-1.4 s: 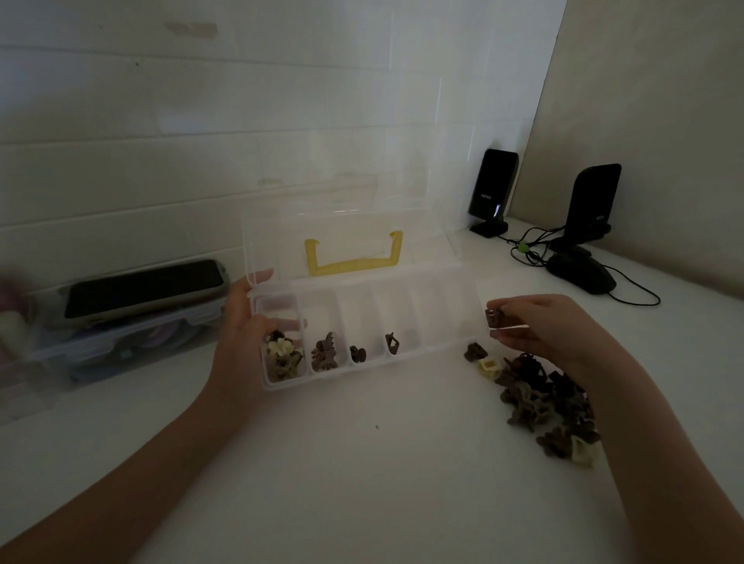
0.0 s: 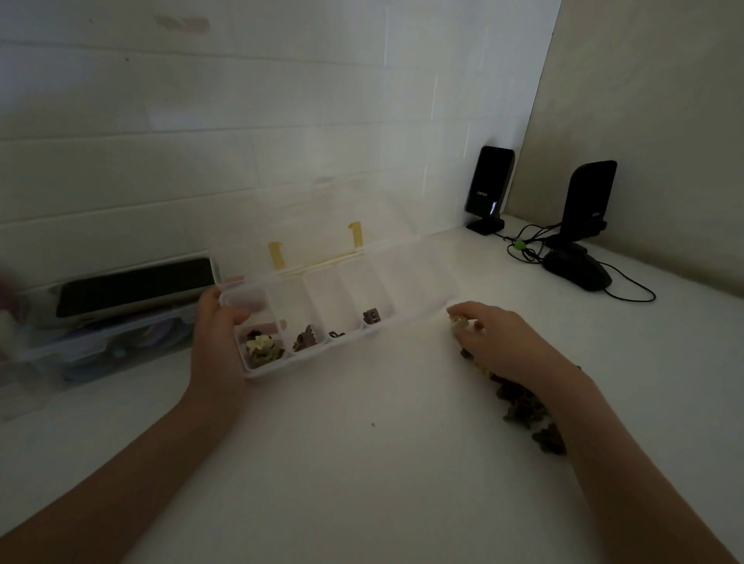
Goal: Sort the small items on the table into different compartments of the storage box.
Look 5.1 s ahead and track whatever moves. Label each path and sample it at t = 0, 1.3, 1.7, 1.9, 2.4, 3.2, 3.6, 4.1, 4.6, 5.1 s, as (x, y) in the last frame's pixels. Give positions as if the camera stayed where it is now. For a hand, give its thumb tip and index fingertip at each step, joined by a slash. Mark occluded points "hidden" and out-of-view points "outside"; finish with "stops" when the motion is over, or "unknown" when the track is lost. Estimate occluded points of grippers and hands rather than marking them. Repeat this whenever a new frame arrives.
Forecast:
clear compartment box with yellow handle: (331, 285) (349, 294) (347, 293) (344, 292) (341, 292) (342, 292) (342, 293) (342, 293) (345, 295) (350, 297)
brown square hair clip: (371, 316) (384, 336) (382, 334) (380, 333) (377, 327) (378, 331) (378, 330) (378, 330) (381, 333) (387, 338)
cream hair clip: (470, 324) (430, 303) hidden hidden hidden hidden hidden hidden hidden hidden
dark openwork hair clip: (466, 352) (466, 352) (466, 352) (466, 352) (455, 351) (404, 322) (404, 324) (405, 324) (407, 327) (412, 333)
pale yellow square hair clip: (483, 366) (483, 366) (483, 366) (483, 366) (483, 366) (483, 366) (483, 366) (470, 352) (431, 308) (404, 299)
left hand: (247, 306)/(254, 280) (272, 324)/(267, 277) (266, 323)/(266, 279) (263, 322)/(262, 281) (254, 317)/(260, 284) (259, 318)/(263, 284) (263, 323)/(266, 284) (261, 321)/(265, 284) (263, 313)/(267, 287) (278, 327)/(277, 288)
right hand: (455, 322)/(447, 311) (426, 308)/(435, 295) (452, 294)/(455, 284) (450, 317)/(455, 314) (444, 360)/(438, 350) (433, 304)/(432, 283) (469, 342)/(464, 311) (462, 362)/(461, 347) (431, 316)/(418, 302) (415, 308)/(410, 293)

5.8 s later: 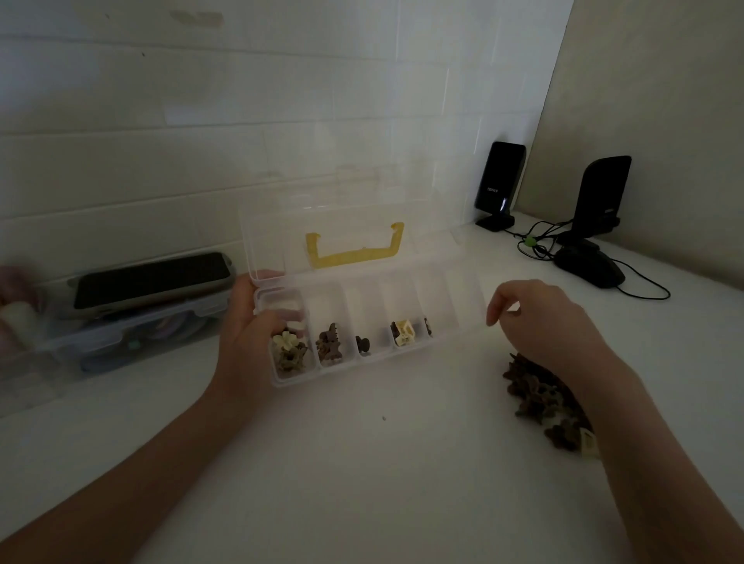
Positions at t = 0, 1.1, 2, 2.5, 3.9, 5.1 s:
small brown claw clip: hidden (498, 351) (463, 314) (405, 302) (426, 278) (455, 302)
left hand: (288, 320)/(290, 278) (292, 314)/(288, 278) (289, 314)/(287, 278) (292, 311)/(290, 283) (291, 308)/(291, 283) (278, 296)/(285, 276)
right hand: (514, 307)/(486, 320) (482, 341)/(480, 339) (471, 313)/(454, 303) (410, 305)/(402, 295) (430, 282)/(437, 276) (461, 298)/(443, 294)

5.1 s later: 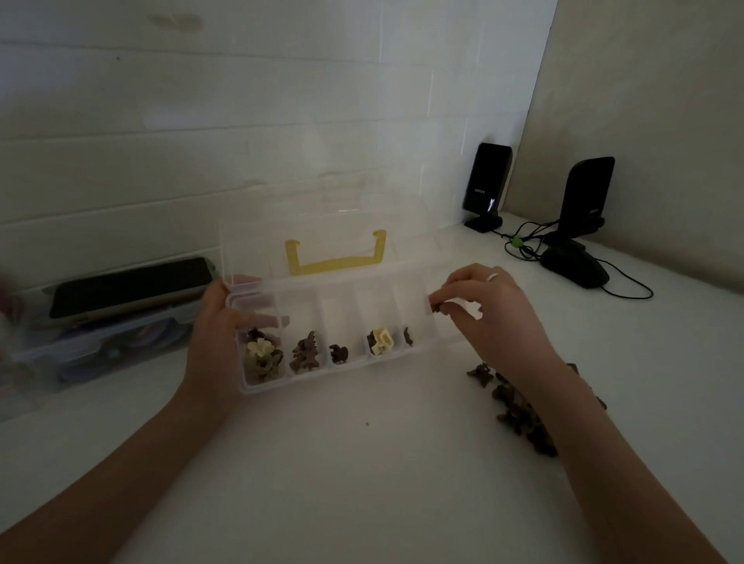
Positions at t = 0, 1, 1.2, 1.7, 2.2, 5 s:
pale yellow square hair clip: (381, 341) (369, 342) (370, 340) (366, 343) (367, 338) hidden
right hand: (445, 301)/(427, 298) (414, 336)/(389, 327) (431, 340)/(395, 327) (413, 340)/(406, 342) (403, 313)/(405, 328) (468, 338)/(474, 331)

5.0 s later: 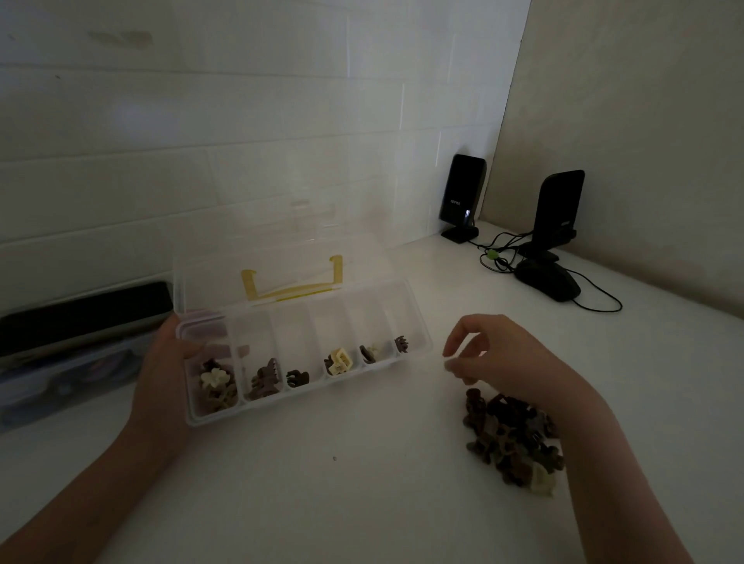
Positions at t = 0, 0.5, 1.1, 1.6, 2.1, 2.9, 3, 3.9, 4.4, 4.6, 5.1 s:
clear compartment box with yellow handle: hidden hidden (304, 321) (308, 322) (309, 321) (320, 333) (320, 332) (317, 331) (312, 332) stops
cream hair clip: hidden hidden (377, 353) (377, 354) (376, 355) (395, 371) (393, 370) (391, 369) (388, 368) stops
pale yellow square hair clip: hidden hidden (343, 362) (346, 369) (348, 366) (362, 379) (362, 378) (359, 375) (357, 374) stops
small brown claw clip: hidden hidden (403, 344) (404, 345) (405, 347) (424, 365) (423, 364) hidden hidden (412, 360) (410, 356)
dark brown looped hair clip: (474, 398) (469, 401) (410, 379) (336, 345) (301, 366) (313, 381) (313, 380) (309, 378) (307, 376) stops
dark brown flower hair clip: hidden hidden hidden hidden hidden hidden hidden (417, 382) (302, 355) (223, 366) (229, 365)
right hand: (439, 363)/(445, 355) (451, 397)/(465, 396) (397, 370)/(404, 366) (341, 354)/(355, 345) (428, 299)/(423, 300) (441, 433)/(440, 386) (428, 426)/(428, 384) (407, 392)/(424, 373) (293, 369)/(305, 349) (219, 370)/(221, 350) (468, 348)/(470, 344)

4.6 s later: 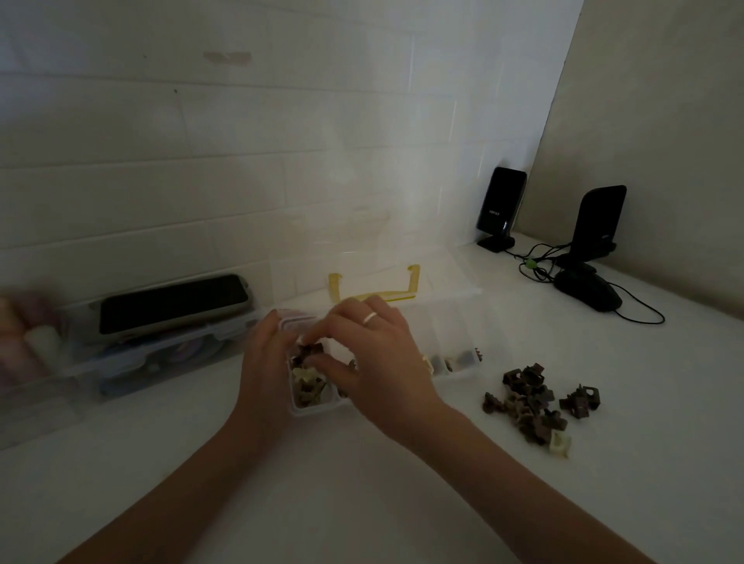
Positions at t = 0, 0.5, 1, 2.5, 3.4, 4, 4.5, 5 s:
clear compartment box with yellow handle: (384, 322) (378, 320) (364, 312) (383, 325) stops
cream hair clip: (449, 361) (447, 360) (431, 345) (446, 361) stops
pale yellow square hair clip: (419, 365) (418, 363) (405, 350) (418, 370) stops
small brown claw clip: (478, 355) (472, 352) (456, 338) (475, 354) (477, 360) stops
dark brown flower hair clip: (310, 350) (304, 351) (295, 351) (305, 349) stops
taupe claw hair clip: (492, 402) (492, 402) (486, 407) (473, 370) (506, 353) (502, 346) (496, 337) (498, 337)
left hand: (310, 329)/(323, 323) (290, 318)/(303, 316) (287, 323)/(300, 322) (296, 338)/(307, 321) (298, 333)/(314, 321) (296, 335)/(311, 321) (295, 332)/(321, 325) (294, 334)/(313, 320)
right hand: (307, 352)/(308, 335) (529, 346)/(534, 342) (481, 412)/(480, 394) (483, 380)/(481, 372) (511, 365)/(515, 364) (504, 361)/(514, 363) (497, 348)/(506, 351) (497, 348)/(509, 353)

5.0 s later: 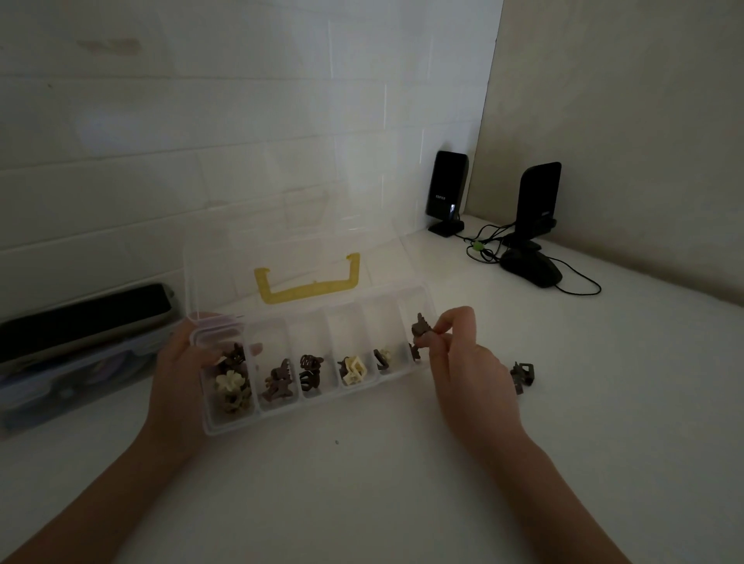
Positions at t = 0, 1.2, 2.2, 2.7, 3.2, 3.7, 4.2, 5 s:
clear compartment box with yellow handle: (316, 326) (315, 325) (317, 322) (317, 316) (315, 317) (313, 319) (305, 316) (306, 316)
pale yellow square hair clip: (353, 370) (355, 370) (342, 337) (341, 336) (340, 335) (338, 337) (331, 334) (333, 333)
small brown claw clip: (414, 351) hidden (415, 347) (412, 346) (411, 343) (411, 344) (404, 337) hidden
taupe claw hair clip: (420, 326) (410, 345) (268, 375) (274, 380) (277, 375) (275, 376) stops
dark openwork hair clip: hidden hidden hidden hidden hidden (448, 367) (415, 371) (375, 357)
left hand: (223, 341)/(239, 325) (228, 340)/(239, 328) (228, 342)/(242, 327) (231, 343)/(239, 326) (229, 342)/(239, 331) (222, 338)/(230, 321) (209, 332)/(214, 310) (210, 338)/(229, 326)
right hand: (428, 335)/(438, 340) (409, 351)/(376, 325) (303, 375)/(261, 344) (264, 348)/(230, 321) (446, 306)/(426, 294) (466, 362)/(441, 349) (452, 350)/(432, 325) (369, 374)/(377, 351)

